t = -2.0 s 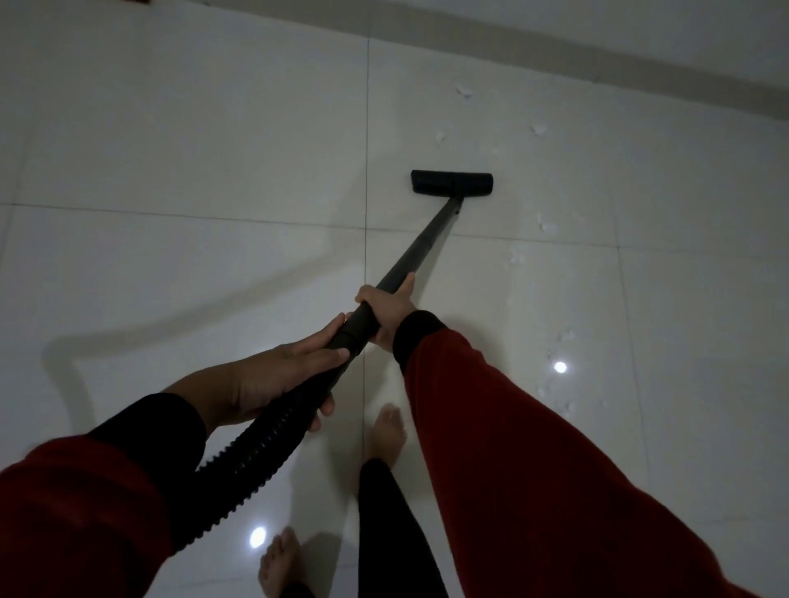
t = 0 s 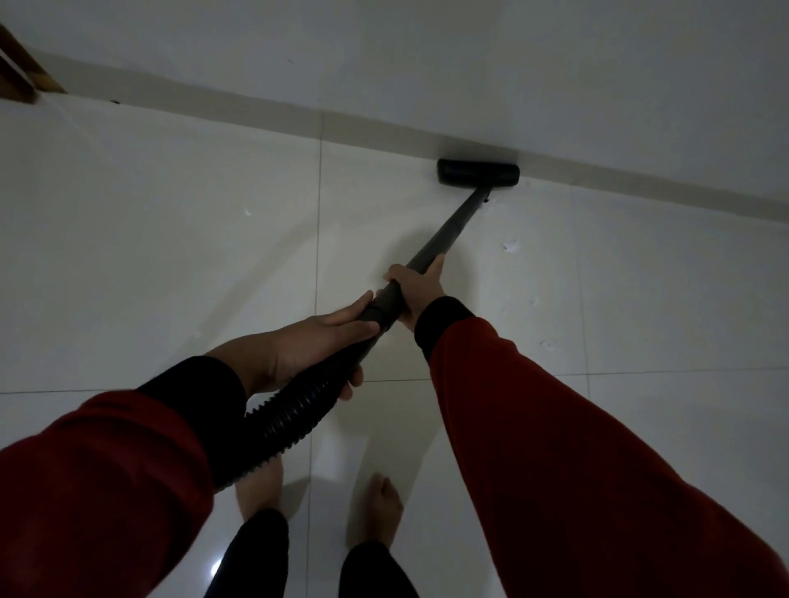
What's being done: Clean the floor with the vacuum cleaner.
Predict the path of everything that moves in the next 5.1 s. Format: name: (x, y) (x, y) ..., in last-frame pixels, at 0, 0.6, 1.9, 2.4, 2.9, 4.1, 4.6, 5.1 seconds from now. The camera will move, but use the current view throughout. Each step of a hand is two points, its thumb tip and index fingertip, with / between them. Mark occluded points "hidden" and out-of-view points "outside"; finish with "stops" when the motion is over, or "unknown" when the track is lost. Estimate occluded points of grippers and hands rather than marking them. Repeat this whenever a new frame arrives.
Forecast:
black vacuum wand with hose and floor nozzle: (409, 274) (473, 345) (490, 558) outside outside outside outside outside
left hand: (381, 318)/(379, 282) (471, 416)/(450, 369) outside outside outside outside outside outside
right hand: (384, 279)/(436, 254) (443, 347)/(483, 307) (454, 545)/(500, 485) outside/(503, 553) outside outside outside outside

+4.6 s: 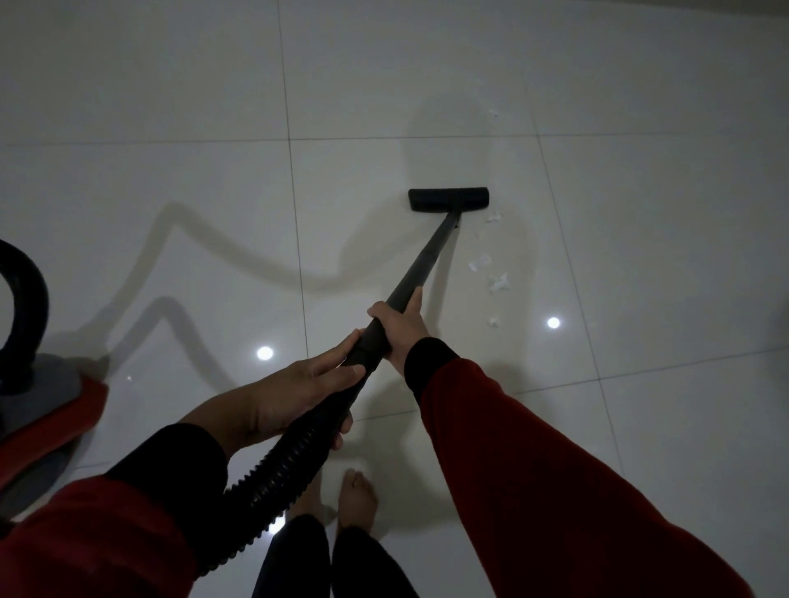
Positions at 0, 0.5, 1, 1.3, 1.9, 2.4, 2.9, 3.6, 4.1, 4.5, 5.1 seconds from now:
black vacuum wand with hose and floor nozzle: (394, 305) (398, 360) (376, 440) (390, 468) (357, 548) outside (404, 506) (473, 318) (434, 166) (439, 104) outside
left hand: (365, 368)/(365, 324) (360, 434)/(366, 381) (321, 532)/(339, 463) (335, 577)/(352, 497) outside/(311, 580) outside outside/(364, 530) (457, 371)/(447, 332) unknown
right hand: (367, 310)/(413, 284) (371, 361)/(421, 334) (348, 433)/(406, 401) (360, 460)/(421, 425) (329, 524)/(398, 493) (270, 560)/(352, 534) (375, 489)/(437, 467) (443, 320)/(486, 301) (414, 163)/(458, 161) (420, 100)/(461, 98) (410, 0)/outside

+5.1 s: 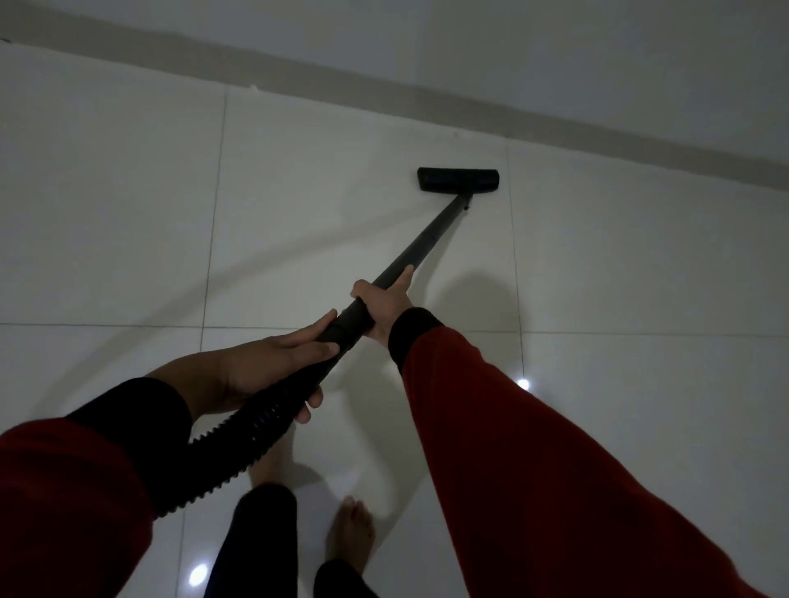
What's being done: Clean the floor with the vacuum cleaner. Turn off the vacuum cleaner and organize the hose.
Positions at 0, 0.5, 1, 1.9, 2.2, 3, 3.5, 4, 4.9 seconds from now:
black vacuum wand with hose and floor nozzle: (380, 285) (331, 183) (162, 303) outside outside outside outside outside outside
left hand: (343, 347)/(342, 305) (281, 210)/(288, 192) (70, 390)/(95, 336) unknown
right hand: (351, 294)/(407, 267) (309, 194)/(370, 178) (142, 315)/(229, 276) outside outside outside unknown

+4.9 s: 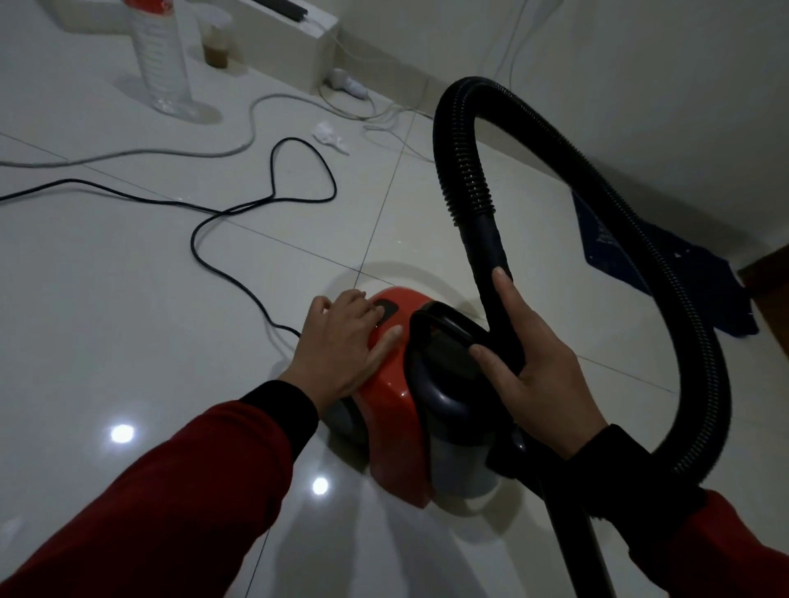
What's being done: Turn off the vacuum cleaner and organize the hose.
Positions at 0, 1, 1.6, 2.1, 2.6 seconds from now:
black vacuum wand with hose and floor nozzle: (509, 348) (536, 344) outside outside outside
red and gray vacuum cleaner body: (413, 388) (423, 386) (733, 196) (692, 27) (623, 69)
left hand: (397, 326)/(375, 320) (461, 316)/(417, 299) outside/(727, 59) outside (663, 9)/(623, 24)
right hand: (474, 347)/(502, 269) (492, 344)/(527, 257) outside outside outside

